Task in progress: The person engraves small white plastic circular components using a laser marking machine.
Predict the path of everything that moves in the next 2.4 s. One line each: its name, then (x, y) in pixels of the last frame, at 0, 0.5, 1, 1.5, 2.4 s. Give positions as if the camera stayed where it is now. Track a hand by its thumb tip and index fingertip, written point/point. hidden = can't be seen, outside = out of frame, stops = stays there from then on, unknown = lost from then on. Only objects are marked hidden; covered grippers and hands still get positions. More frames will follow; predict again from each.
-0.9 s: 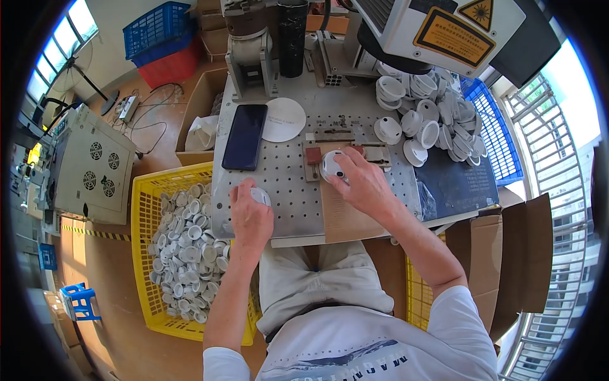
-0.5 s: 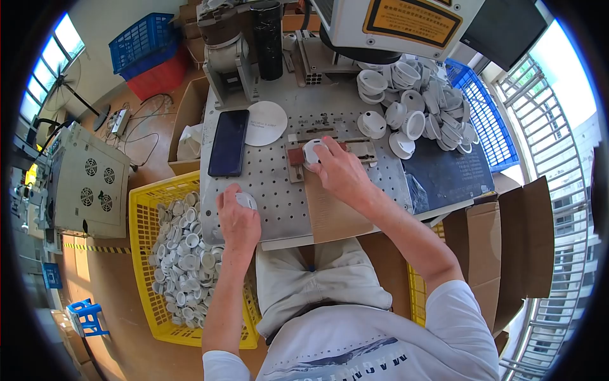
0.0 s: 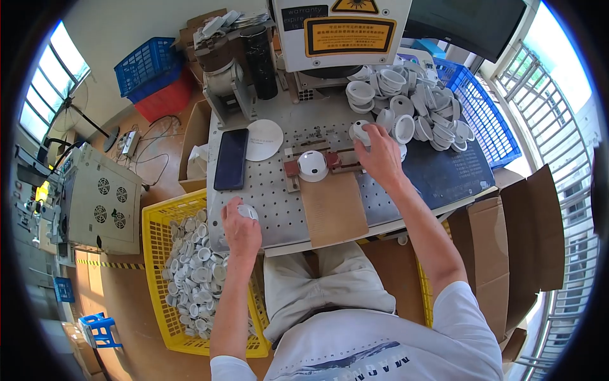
white round plastic cap: (247, 212) (182, 248) hidden hidden hidden
white round plastic cap: (312, 166) (312, 166) (312, 166) (261, 217) (255, 218)
white round plastic cap: (361, 132) (365, 157) (353, 190) (322, 186) (307, 173)
left hand: (249, 221)/(249, 217) (180, 251)/(176, 237) (295, 175)/(294, 173) (269, 227)/(268, 221) (260, 228)/(257, 225)
right hand: (356, 141)/(362, 130) (367, 165)/(367, 138) (355, 204)/(359, 173) (332, 205)/(338, 180) (314, 184)/(312, 171)

